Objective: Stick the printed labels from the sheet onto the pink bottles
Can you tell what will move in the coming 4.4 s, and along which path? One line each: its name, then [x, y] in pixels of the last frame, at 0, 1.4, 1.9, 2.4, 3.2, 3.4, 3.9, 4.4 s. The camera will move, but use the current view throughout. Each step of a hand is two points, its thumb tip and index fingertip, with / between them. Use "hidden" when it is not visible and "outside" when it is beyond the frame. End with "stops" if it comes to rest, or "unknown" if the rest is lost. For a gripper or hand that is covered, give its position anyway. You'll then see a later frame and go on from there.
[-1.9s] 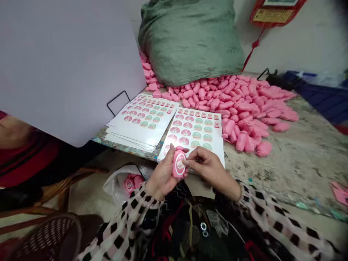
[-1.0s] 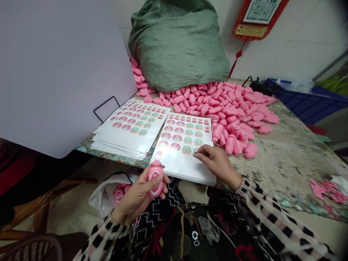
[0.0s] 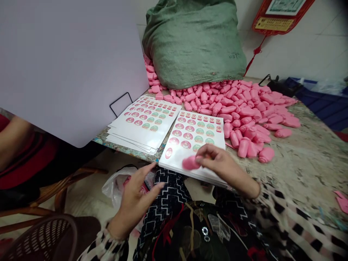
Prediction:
pink plastic bottle: [190, 163] [174, 174] [174, 175] [174, 174] [174, 174] [174, 175] hidden hidden
left hand: [160, 184]/[155, 164] [168, 178]/[175, 162] stops
right hand: [197, 160]/[199, 159] [177, 149]/[177, 150] [177, 152]/[177, 153] [178, 152]/[178, 152] [176, 155]/[177, 157] [176, 157]/[176, 159] stops

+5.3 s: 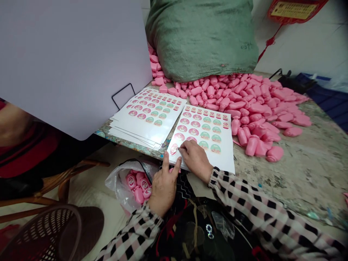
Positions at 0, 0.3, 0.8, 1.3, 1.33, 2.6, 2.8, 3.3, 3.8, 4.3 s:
pink plastic bottle: hidden hidden hidden hidden hidden [177, 171] [163, 177] [183, 167] [187, 167] [188, 168]
pink oval label: [174, 149] [174, 149] [174, 149] [174, 149] [174, 149] [179, 141] [179, 144] [185, 166] [189, 168] [189, 169]
small metal pick: [179, 148] [178, 147] [178, 145] [178, 149] [178, 149] [182, 141] [182, 142] [188, 162] [192, 165] [191, 165]
left hand: [173, 173]/[179, 159] [173, 173]/[180, 159] [174, 173]/[179, 159] [173, 173]/[180, 159] [173, 173]/[180, 159] [172, 174]/[178, 159] [168, 176]/[163, 158] [177, 148]/[191, 153] [181, 146]/[195, 151] [182, 146]/[196, 151]
right hand: [182, 148]/[181, 150] [182, 148]/[182, 150] [181, 146]/[181, 146] [181, 148]/[181, 151] [181, 148]/[181, 151] [182, 140]/[187, 142] [183, 142]/[187, 145] [192, 163]/[195, 164] [196, 165]/[199, 167] [195, 166]/[198, 167]

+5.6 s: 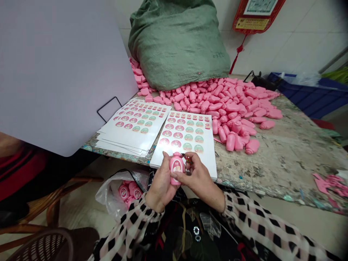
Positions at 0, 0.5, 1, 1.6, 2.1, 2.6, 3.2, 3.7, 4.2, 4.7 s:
pink plastic bottle: [177, 169] [170, 181] hidden hidden hidden hidden hidden hidden hidden [193, 155]
pink oval label: [177, 170] [169, 182] hidden hidden hidden hidden hidden hidden hidden hidden
white sheet of printed labels: [185, 138] [185, 138] [185, 138] [184, 136] [184, 135] [182, 135] [135, 121] stops
small metal pick: [184, 155] [195, 149] [191, 153] [187, 158] [188, 155] [192, 155] [206, 162] hidden hidden hidden
left hand: [168, 153]/[182, 157] [181, 177]/[175, 171] [128, 185]/[120, 181] [176, 173]/[178, 160] [172, 177]/[173, 174] [180, 158]/[179, 157] [128, 141]/[126, 138] unknown
right hand: [175, 173]/[182, 156] [189, 158]/[194, 150] [227, 142]/[228, 137] [191, 158]/[191, 160] [191, 155]/[192, 157] [195, 154]/[193, 157] [211, 162]/[209, 165] [223, 149]/[225, 147] [215, 125]/[218, 121] [197, 153]/[196, 145]

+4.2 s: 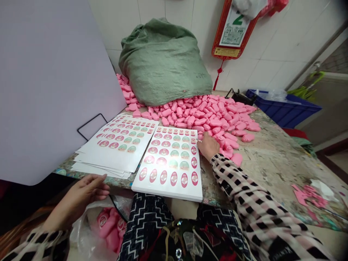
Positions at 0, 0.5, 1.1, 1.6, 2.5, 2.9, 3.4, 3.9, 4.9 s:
pink plastic bottle: hidden [175, 177] [185, 160] [190, 153] [190, 153] [190, 154] hidden hidden hidden
right hand: [200, 141]/[203, 136] [178, 176]/[179, 165] [203, 147]/[202, 148] [200, 147]/[201, 149] [201, 148]/[200, 149] [201, 149]/[200, 151] [200, 151]/[200, 153] [201, 147]/[200, 150] [200, 151]/[200, 153]

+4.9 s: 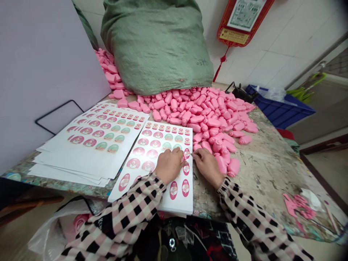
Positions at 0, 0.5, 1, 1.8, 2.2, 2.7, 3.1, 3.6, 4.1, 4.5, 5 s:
left hand: [186, 162]/[182, 158] [186, 163]/[182, 158] [187, 163]/[182, 158] [186, 163]/[181, 158] [186, 163]/[181, 158] [187, 163]/[181, 159] [187, 163]/[181, 158] [187, 163]/[181, 158] [187, 163]/[181, 158] [187, 163]/[181, 158] [189, 169]/[186, 160]

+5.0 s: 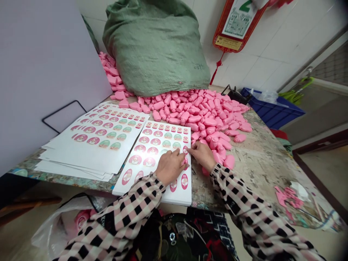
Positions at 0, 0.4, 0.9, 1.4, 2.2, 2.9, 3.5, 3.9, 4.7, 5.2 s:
pink plastic bottle: [185, 161] [186, 167] [186, 168] [174, 166] [176, 169] [177, 173] [166, 156] [180, 172] [117, 210] hidden
pink oval label: [185, 150] [185, 150] [188, 145] [185, 160] [177, 170] [178, 174] [167, 160] [179, 174] hidden hidden
small metal pick: hidden hidden [190, 142] [188, 158] [180, 167] [182, 169] hidden hidden hidden hidden
left hand: [188, 164]/[185, 156] [192, 173]/[191, 158] [191, 174]/[191, 159] [170, 145]/[182, 153] [169, 147]/[189, 153] [183, 158]/[183, 158] [173, 150]/[174, 146] [177, 157]/[186, 160] [124, 192]/[127, 185] [79, 213]/[75, 203]
right hand: [187, 149]/[193, 152] [187, 149]/[192, 152] [190, 143]/[195, 145] [191, 158]/[195, 160] [182, 168]/[186, 170] [183, 169]/[187, 171] [204, 159]/[206, 160] [182, 167]/[187, 160] [204, 168]/[207, 164] [205, 168]/[211, 160]

